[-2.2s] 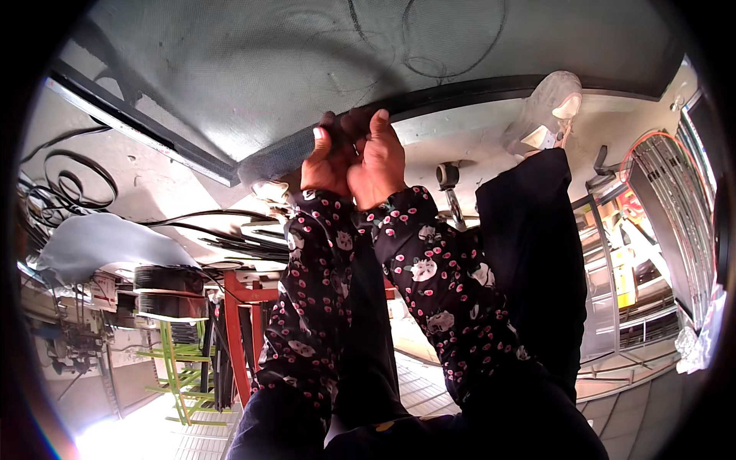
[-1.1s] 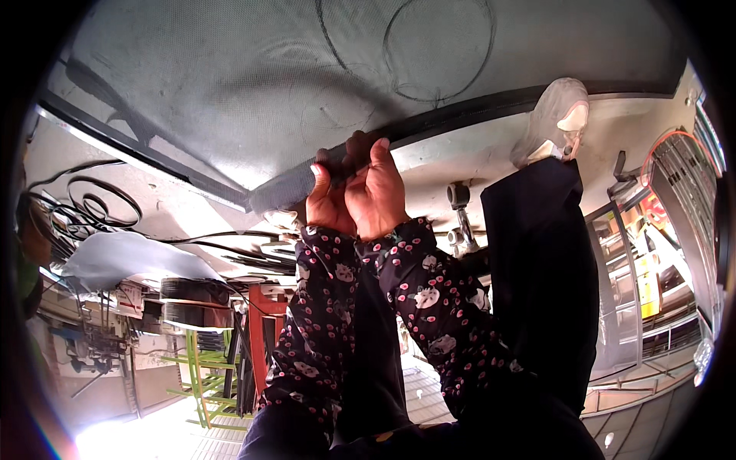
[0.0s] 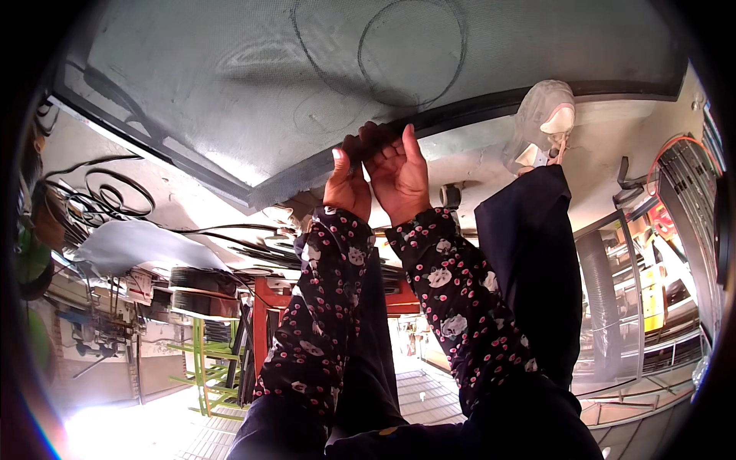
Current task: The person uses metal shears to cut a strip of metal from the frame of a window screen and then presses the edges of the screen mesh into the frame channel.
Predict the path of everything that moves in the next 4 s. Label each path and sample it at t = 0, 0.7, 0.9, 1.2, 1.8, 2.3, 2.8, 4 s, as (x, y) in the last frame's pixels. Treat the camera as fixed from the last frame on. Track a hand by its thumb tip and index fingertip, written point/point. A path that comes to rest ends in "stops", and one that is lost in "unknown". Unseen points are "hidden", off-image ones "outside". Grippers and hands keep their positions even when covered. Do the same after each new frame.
black-framed mesh window screen: (351, 55) (324, 72) (317, 45) (352, 43) (419, 36) (384, 49) (386, 29) (465, 48)
left hand: (334, 145)/(352, 134) (331, 161)/(348, 151) (331, 156)/(344, 147) (367, 132)/(385, 119) (397, 111)/(410, 99) (401, 114)/(421, 103) (386, 111)/(397, 107) (446, 120)/(456, 111)
right hand: (412, 124)/(383, 125) (409, 142)/(390, 146) (426, 133)/(402, 134) (459, 119)/(430, 122) (464, 104)/(439, 100) (464, 108)/(438, 105) (490, 108)/(471, 112) (504, 114)/(481, 113)

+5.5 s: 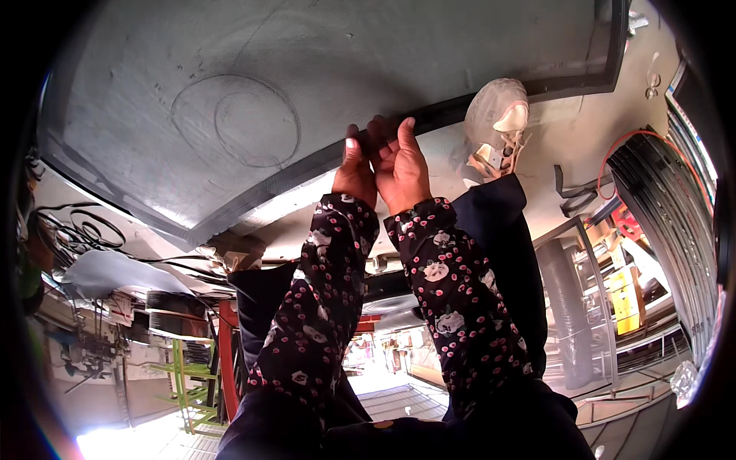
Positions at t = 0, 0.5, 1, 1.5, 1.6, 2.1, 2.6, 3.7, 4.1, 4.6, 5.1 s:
black-framed mesh window screen: (311, 69) (272, 94) (365, 7) (365, 7) (365, 7) (391, 44) (401, 43) (384, 8) (384, 8) (392, 52) outside
left hand: (350, 135)/(357, 121) (358, 140)/(375, 130) (353, 274)/(353, 242) (451, 209)/(449, 183) (447, 174)/(441, 157) (412, 114)/(423, 112) (411, 110)/(413, 100) (411, 114)/(400, 116) (426, 144)/(403, 132) (325, 185)/(342, 163) (273, 263)/(285, 219)
right hand: (415, 118)/(390, 119) (416, 133)/(399, 128) (413, 176)/(413, 159) (560, 140)/(550, 128) (538, 127)/(530, 118) (469, 105)/(453, 112) (485, 94)/(457, 95) (563, 108)/(533, 110) (554, 106)/(556, 100) (623, 53)/(619, 54) unknown

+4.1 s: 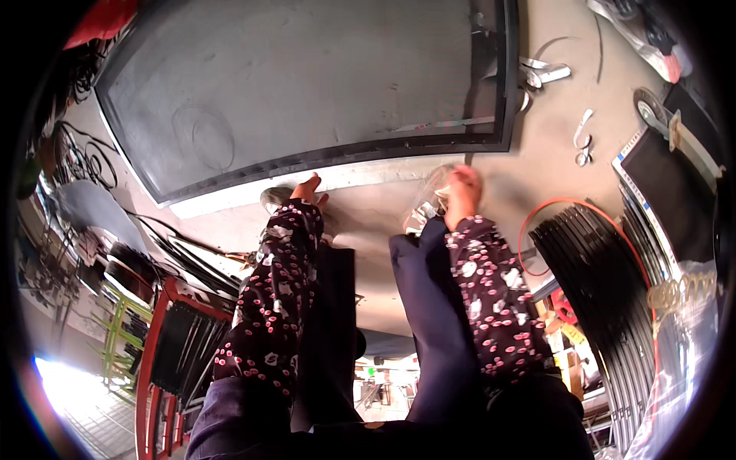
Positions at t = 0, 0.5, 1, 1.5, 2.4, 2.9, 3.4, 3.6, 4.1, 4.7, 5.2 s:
black-framed mesh window screen: (311, 78) (305, 108) (236, 86) (90, 368) hidden hidden hidden hidden hidden hidden hidden
left hand: (322, 178)/(315, 169) (254, 193)/(276, 183) (202, 232)/(221, 207) (200, 355)/(211, 333) unknown
right hand: (452, 164)/(457, 159) (532, 109)/(544, 115) (624, 148)/(612, 178) unknown

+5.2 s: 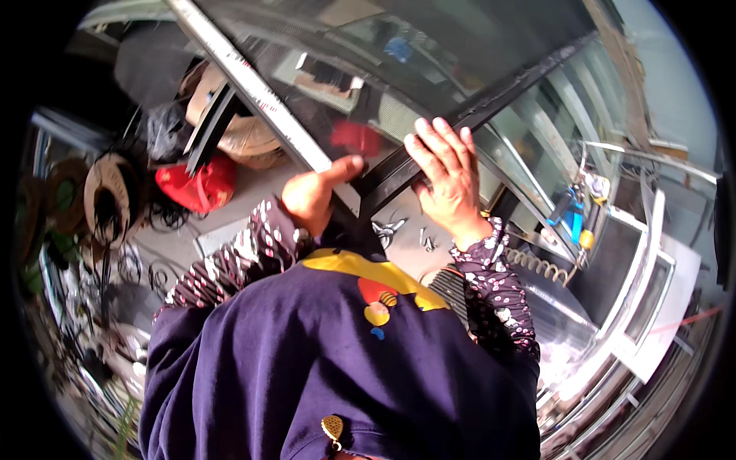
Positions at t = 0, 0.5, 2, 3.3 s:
black-framed mesh window screen: (391, 52) (384, 17) (365, 39) (368, 31)
blue-handled metal shears: (575, 198) (575, 198) (575, 198) (595, 172)
left hand: (361, 159)/(372, 161) (365, 176)/(378, 182) (385, 169)/(391, 180) (364, 178)/(380, 180)
right hand: (426, 174)/(412, 136) (469, 143)/(474, 104) (551, 168)/(577, 173) (570, 220)/(580, 217)

